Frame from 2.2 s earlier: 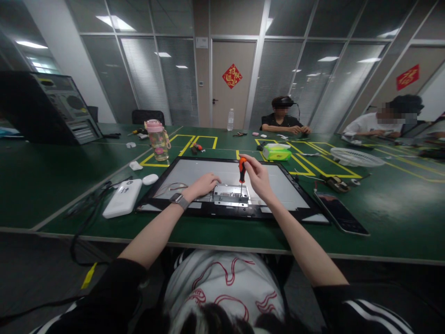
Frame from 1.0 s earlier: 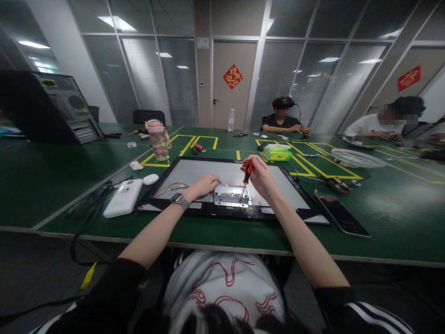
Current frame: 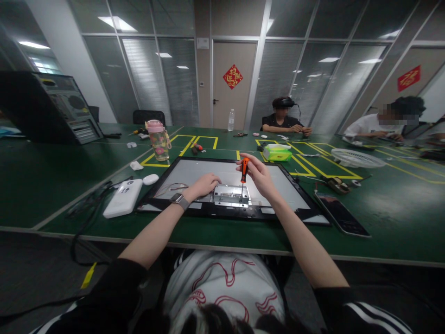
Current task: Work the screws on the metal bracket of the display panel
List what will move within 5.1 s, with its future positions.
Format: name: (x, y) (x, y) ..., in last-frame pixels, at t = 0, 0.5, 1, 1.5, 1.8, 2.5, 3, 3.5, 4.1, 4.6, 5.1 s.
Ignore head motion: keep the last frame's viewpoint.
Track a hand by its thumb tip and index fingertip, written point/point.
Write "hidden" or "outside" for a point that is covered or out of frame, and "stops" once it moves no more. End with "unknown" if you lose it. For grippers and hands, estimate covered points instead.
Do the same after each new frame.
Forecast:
right hand: (247, 162)/(241, 156) (249, 163)/(243, 158) (247, 164)/(243, 155) (247, 164)/(243, 158) (253, 162)/(243, 157) (249, 161)/(246, 159) (247, 162)/(245, 162) (248, 162)/(244, 161) (248, 162)/(242, 158) (240, 169)/(242, 162) (243, 166)/(242, 161)

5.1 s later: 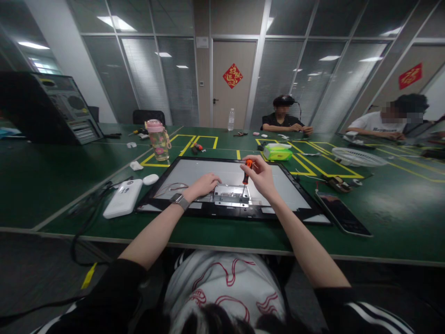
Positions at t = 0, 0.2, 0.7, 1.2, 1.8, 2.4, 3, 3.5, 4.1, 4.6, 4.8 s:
orange and black screwdriver: (246, 177) (246, 177) (247, 178) (247, 177) (247, 177) (248, 172) (235, 177) (232, 177) (230, 179) stops
right hand: (243, 165)/(242, 160) (250, 162)/(242, 159) (248, 162)/(245, 163) (247, 163)/(245, 160) (245, 165)/(244, 160) (251, 162)/(253, 151) (240, 167)/(241, 159) (238, 169)/(233, 159) (231, 170)/(230, 161) (229, 172)/(225, 162) (230, 171)/(226, 160)

